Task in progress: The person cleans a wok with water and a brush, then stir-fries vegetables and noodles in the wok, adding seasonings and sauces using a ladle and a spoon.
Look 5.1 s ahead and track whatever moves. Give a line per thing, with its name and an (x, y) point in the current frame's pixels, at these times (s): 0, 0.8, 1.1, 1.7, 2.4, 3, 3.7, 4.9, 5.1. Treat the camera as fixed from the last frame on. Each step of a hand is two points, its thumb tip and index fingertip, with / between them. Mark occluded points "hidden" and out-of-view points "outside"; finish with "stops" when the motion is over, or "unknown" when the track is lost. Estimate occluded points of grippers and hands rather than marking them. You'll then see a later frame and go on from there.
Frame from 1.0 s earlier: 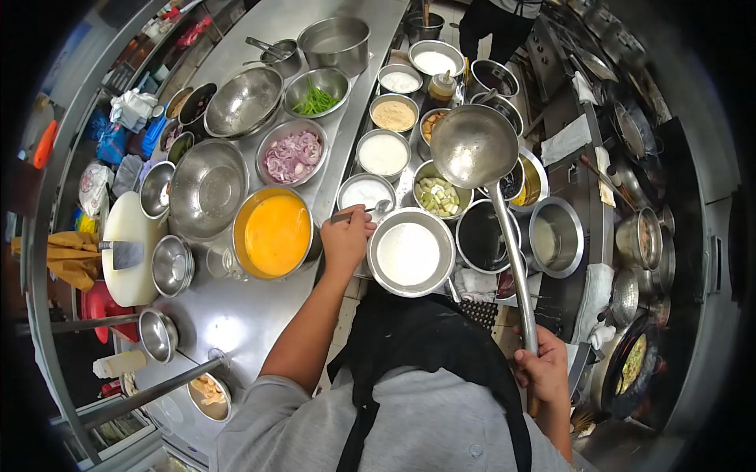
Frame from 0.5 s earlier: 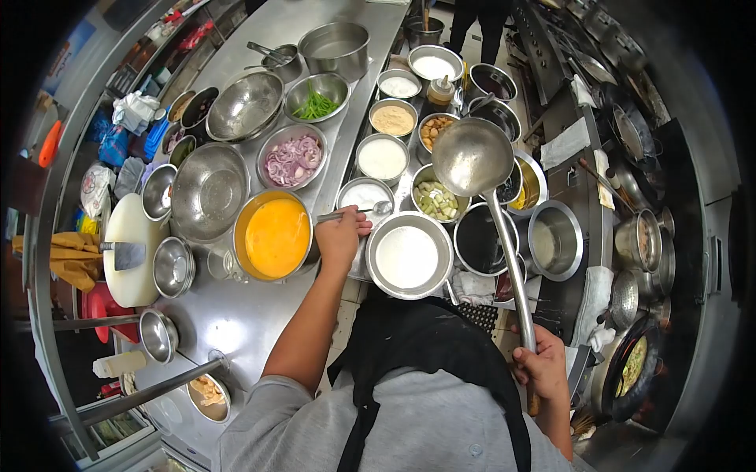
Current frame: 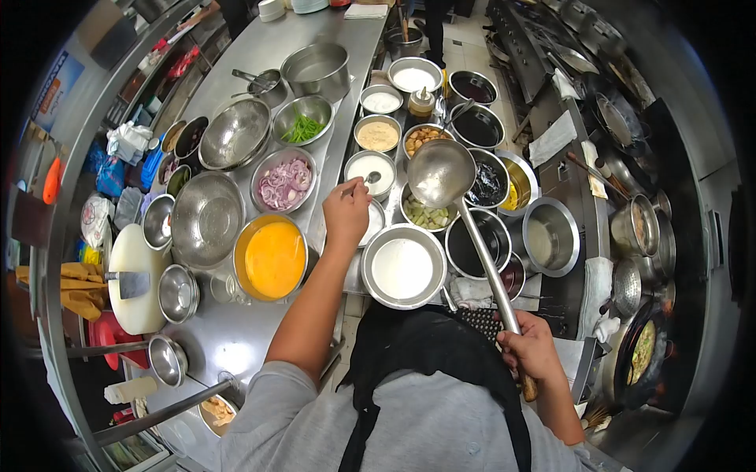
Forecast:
long steel ladle with wooden grip: (463, 212) (477, 206) (478, 206) (467, 205) (477, 171) (473, 176) (480, 171) (645, 391) (649, 386)
small metal spoon: (361, 184) (371, 187) (371, 188) (360, 185) (375, 139) (379, 135) (379, 132) hidden hidden
left hand: (361, 183)/(363, 182) (371, 191)/(371, 188) (365, 186)/(368, 186) (349, 185)/(353, 183) (377, 138)/(376, 136) (374, 131)/(378, 133) (380, 133)/(381, 134) (556, 292)/(557, 248) (575, 297)/(588, 258)
right hand: (500, 338)/(496, 323) (503, 338)/(501, 321) (503, 336)/(500, 321) (496, 329)/(493, 314) (497, 301)/(495, 284) (491, 297)/(489, 282) (490, 281)/(487, 269) (624, 400)/(622, 403) (637, 405)/(635, 409)

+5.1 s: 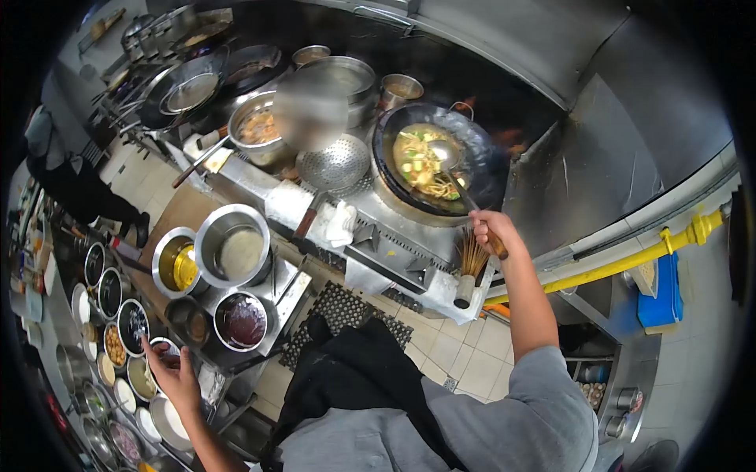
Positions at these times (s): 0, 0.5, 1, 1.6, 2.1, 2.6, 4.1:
long steel ladle with wooden grip: (457, 184) (455, 158) (466, 156) (483, 188) (471, 184) (468, 186) (467, 210)
small metal spoon: hidden (229, 220) (296, 211) (328, 334) (307, 377) (264, 412) (388, 357)
left hand: (183, 350)/(143, 334) (244, 219)/(226, 185) (308, 217)/(303, 181) (341, 331)/(316, 306) (320, 378)/(291, 357) (276, 416)/(261, 409) (320, 420)/(310, 407)
right hand: (475, 212)/(478, 219) (472, 201)/(475, 207) (483, 207)/(482, 208) (500, 237)/(498, 234) (477, 214)/(481, 221) (480, 220)/(483, 199) (415, 367)/(414, 361)

